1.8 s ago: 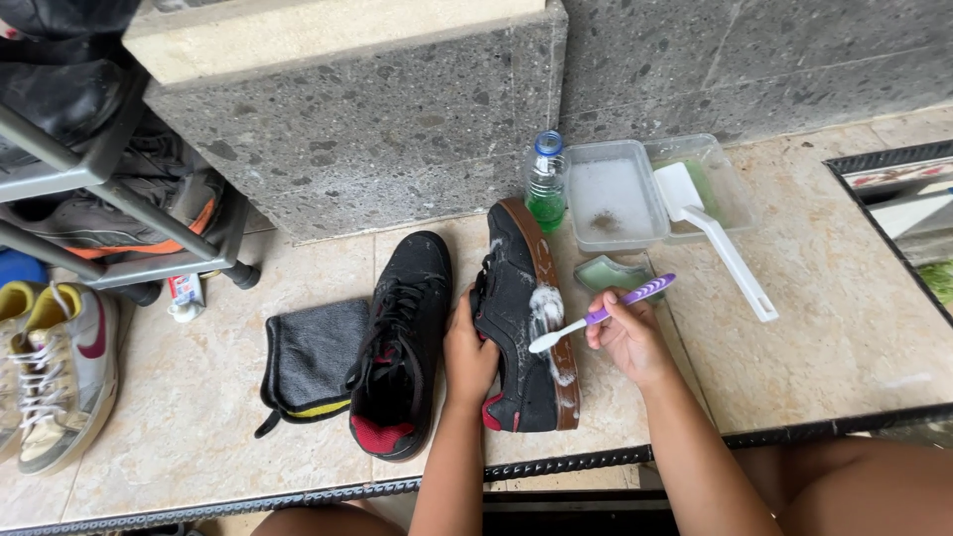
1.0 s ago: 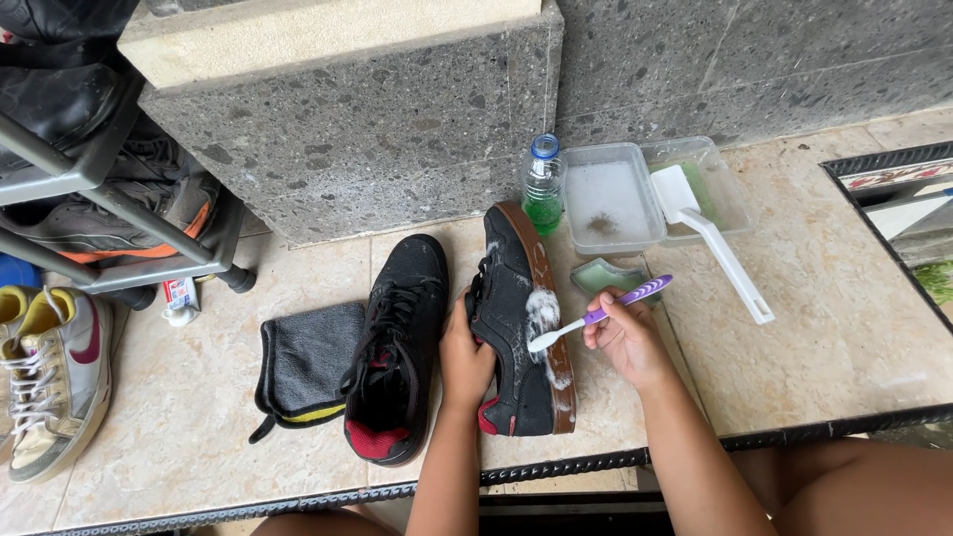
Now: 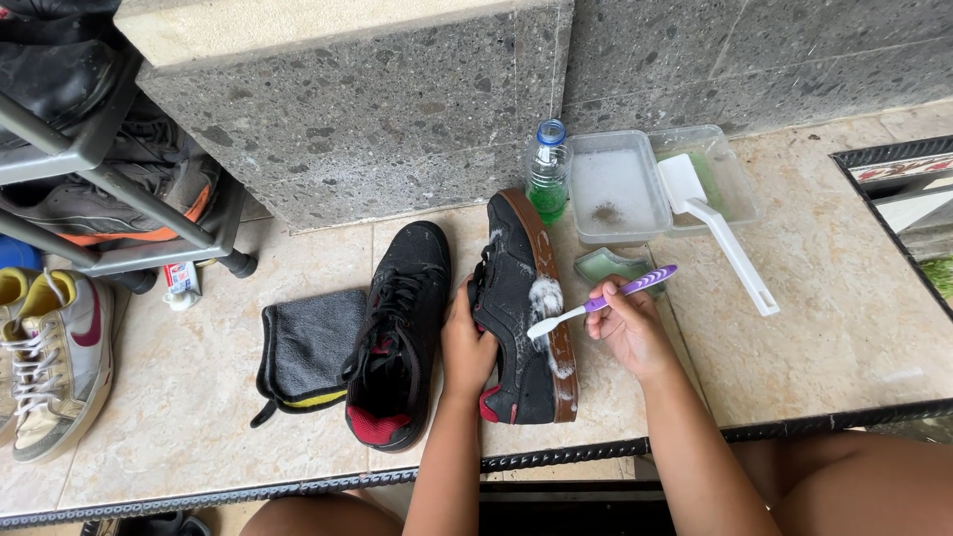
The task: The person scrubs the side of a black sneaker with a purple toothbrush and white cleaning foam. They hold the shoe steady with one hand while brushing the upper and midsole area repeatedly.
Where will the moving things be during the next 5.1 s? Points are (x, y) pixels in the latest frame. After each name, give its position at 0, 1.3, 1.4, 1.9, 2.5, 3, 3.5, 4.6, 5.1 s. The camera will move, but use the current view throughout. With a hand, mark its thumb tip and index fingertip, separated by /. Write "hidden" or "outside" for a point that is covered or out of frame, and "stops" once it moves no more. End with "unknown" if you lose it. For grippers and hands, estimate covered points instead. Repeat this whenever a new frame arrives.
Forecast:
right hand: (608, 286)/(595, 293) (612, 284)/(598, 290) (618, 279)/(603, 287) (620, 277)/(607, 283) (617, 279)/(602, 291) (629, 276)/(612, 285) (619, 280)/(603, 289) (625, 279)/(609, 288) (619, 285)/(603, 292)

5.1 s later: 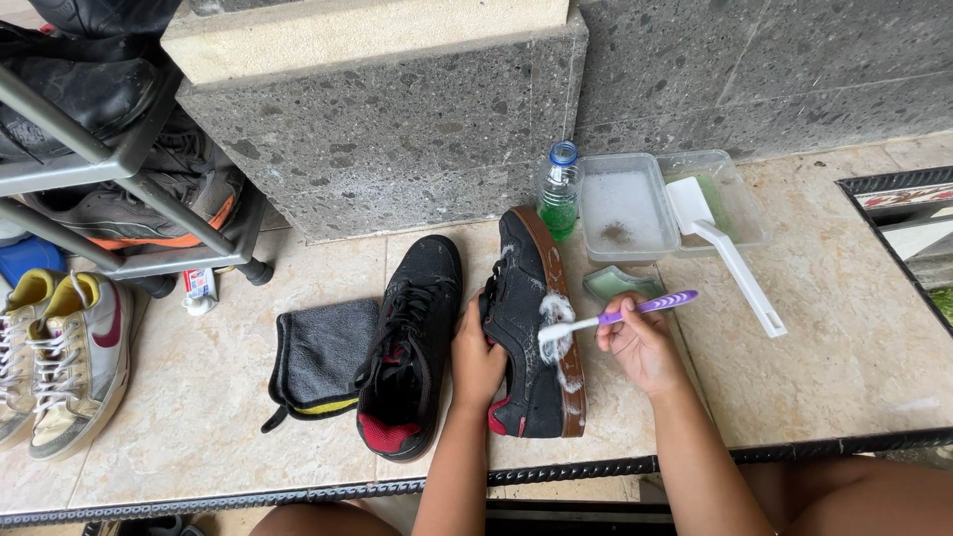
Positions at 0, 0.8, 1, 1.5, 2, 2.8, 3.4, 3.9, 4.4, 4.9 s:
purple and white toothbrush: (618, 316) (607, 329) (607, 328) (612, 321) (604, 332) (607, 332) (607, 330) (603, 337) (599, 336) (616, 320)
right hand: (628, 302)/(612, 308) (614, 312)/(601, 320) (616, 310)/(604, 319) (622, 305)/(608, 311) (610, 315)/(598, 325) (615, 316)/(602, 325) (613, 313)/(600, 323) (609, 320)/(596, 331) (604, 316)/(594, 328) (625, 302)/(611, 312)

